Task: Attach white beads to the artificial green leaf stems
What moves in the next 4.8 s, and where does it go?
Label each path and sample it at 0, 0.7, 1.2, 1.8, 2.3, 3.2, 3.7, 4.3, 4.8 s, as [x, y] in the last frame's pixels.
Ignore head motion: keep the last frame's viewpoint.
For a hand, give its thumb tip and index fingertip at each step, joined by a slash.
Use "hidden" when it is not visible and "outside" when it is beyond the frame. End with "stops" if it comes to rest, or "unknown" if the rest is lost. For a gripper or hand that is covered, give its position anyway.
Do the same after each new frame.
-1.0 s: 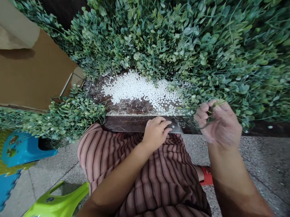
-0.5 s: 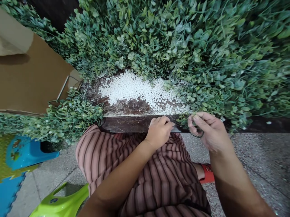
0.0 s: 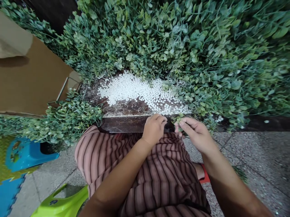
green artificial leaf sprig: [179, 122] [166, 121] [165, 120] [166, 120] [166, 120] [165, 117] [164, 117] [159, 119] [157, 120]
small white bead: hidden [158, 124] [156, 125] [157, 124] hidden hidden [150, 121] hidden hidden
left hand: [164, 121]/[167, 123] [159, 123]/[160, 122] [158, 123]/[157, 122] [158, 123]/[158, 122] [156, 122]/[160, 121] [152, 120]/[156, 119] [149, 117]/[150, 114] [154, 118]/[155, 117] [154, 118]/[154, 115]
right hand: [178, 122]/[177, 129] [160, 126]/[161, 134] [158, 127]/[161, 134] [158, 125]/[161, 134] [158, 125]/[160, 131] [154, 120]/[155, 128] [152, 123]/[153, 130] [165, 121]/[167, 111] [159, 118]/[160, 118]

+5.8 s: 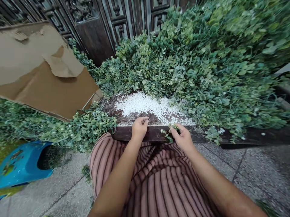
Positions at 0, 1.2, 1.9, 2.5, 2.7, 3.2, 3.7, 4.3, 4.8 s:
green artificial leaf sprig: [170, 133] [168, 138] [164, 142] [163, 142] [163, 142] [163, 143] [163, 142] [131, 128] [85, 125]
left hand: [148, 121]/[149, 119] [160, 135]/[158, 132] [159, 135]/[158, 134] [157, 136]/[156, 135] [158, 136]/[156, 136] [158, 137]/[156, 138] [158, 133]/[157, 136] [131, 129]/[131, 125] [86, 123]/[87, 118]
right hand: [169, 127]/[169, 128] [164, 134]/[164, 138] [161, 137]/[159, 138] [160, 137]/[159, 138] [160, 137]/[159, 139] [160, 138]/[159, 140] [158, 136]/[158, 138] [120, 123]/[122, 121] [124, 118]/[126, 108]

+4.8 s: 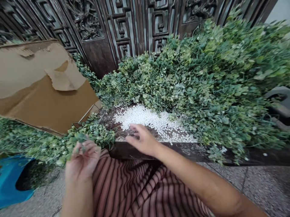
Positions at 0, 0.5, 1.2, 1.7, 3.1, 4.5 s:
green artificial leaf sprig: hidden [177, 112] [167, 130] [163, 137] [164, 149] [158, 153]
left hand: [84, 142]/[86, 136] [111, 139]/[110, 132] [167, 141]/[161, 132] [166, 139]/[162, 146] [148, 140]/[150, 141] [155, 146]/[157, 143]
right hand: [126, 138]/[127, 125] [177, 118]/[173, 114] [169, 125]/[172, 126] [163, 140]/[165, 134] [164, 142]/[162, 141] [158, 148]/[157, 152]

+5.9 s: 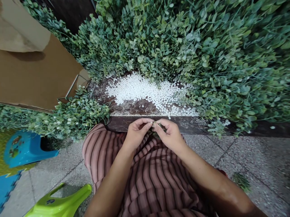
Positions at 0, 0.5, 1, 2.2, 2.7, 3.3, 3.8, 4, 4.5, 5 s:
left hand: [154, 124]/[153, 122] [155, 125]/[154, 125] [156, 124]/[157, 122] [152, 122]/[151, 120] [155, 125]/[153, 123] [154, 122]/[152, 121] [149, 119]/[148, 118] [150, 120]/[149, 120] [142, 111]/[142, 109] [146, 108]/[146, 108]
right hand: [155, 124]/[153, 130] [155, 125]/[154, 130] [156, 123]/[156, 131] [153, 122]/[150, 112] [164, 121]/[159, 109] [154, 122]/[154, 118] [157, 126]/[157, 122] [157, 127]/[156, 123] [160, 119]/[156, 122] [159, 123]/[162, 129]

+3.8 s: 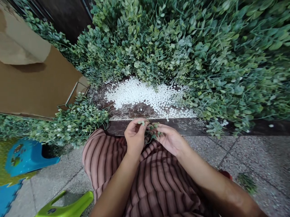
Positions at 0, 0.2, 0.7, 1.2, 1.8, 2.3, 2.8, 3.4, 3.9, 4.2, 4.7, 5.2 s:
green artificial leaf sprig: [150, 131] [151, 131] [154, 130] [158, 131] [154, 132] [155, 133] [155, 135] [156, 135] [156, 137] [157, 138] [159, 133] [165, 133]
left hand: [146, 123]/[145, 122] [147, 124]/[146, 123] [140, 115]/[140, 113] [144, 111]/[144, 111] [154, 125]/[151, 123] [155, 125]/[152, 125] [155, 129]/[152, 126] [154, 129]/[151, 127] [155, 130]/[151, 129] [157, 130]/[153, 130] [157, 129]/[154, 127] [163, 127]/[162, 126]
right hand: [155, 129]/[154, 126] [155, 131]/[154, 126] [157, 122]/[153, 125] [157, 126]/[160, 132] [155, 127]/[160, 135] [155, 128]/[160, 135] [156, 130]/[162, 138] [156, 130]/[161, 138] [155, 130]/[160, 138] [154, 130]/[158, 137] [154, 126]/[159, 130] [161, 127]/[162, 129]

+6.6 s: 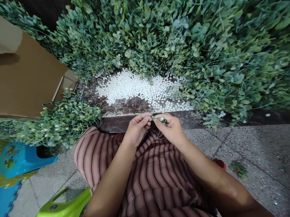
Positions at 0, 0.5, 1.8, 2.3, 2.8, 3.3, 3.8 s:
left hand: [150, 118]/[151, 115] [154, 120]/[153, 117] [153, 120]/[151, 117] [153, 120]/[151, 117] [155, 121]/[152, 118] stops
right hand: [156, 120]/[152, 120] [156, 119]/[153, 121] [156, 121]/[154, 123] [156, 121]/[154, 124] [157, 122]/[156, 127] stops

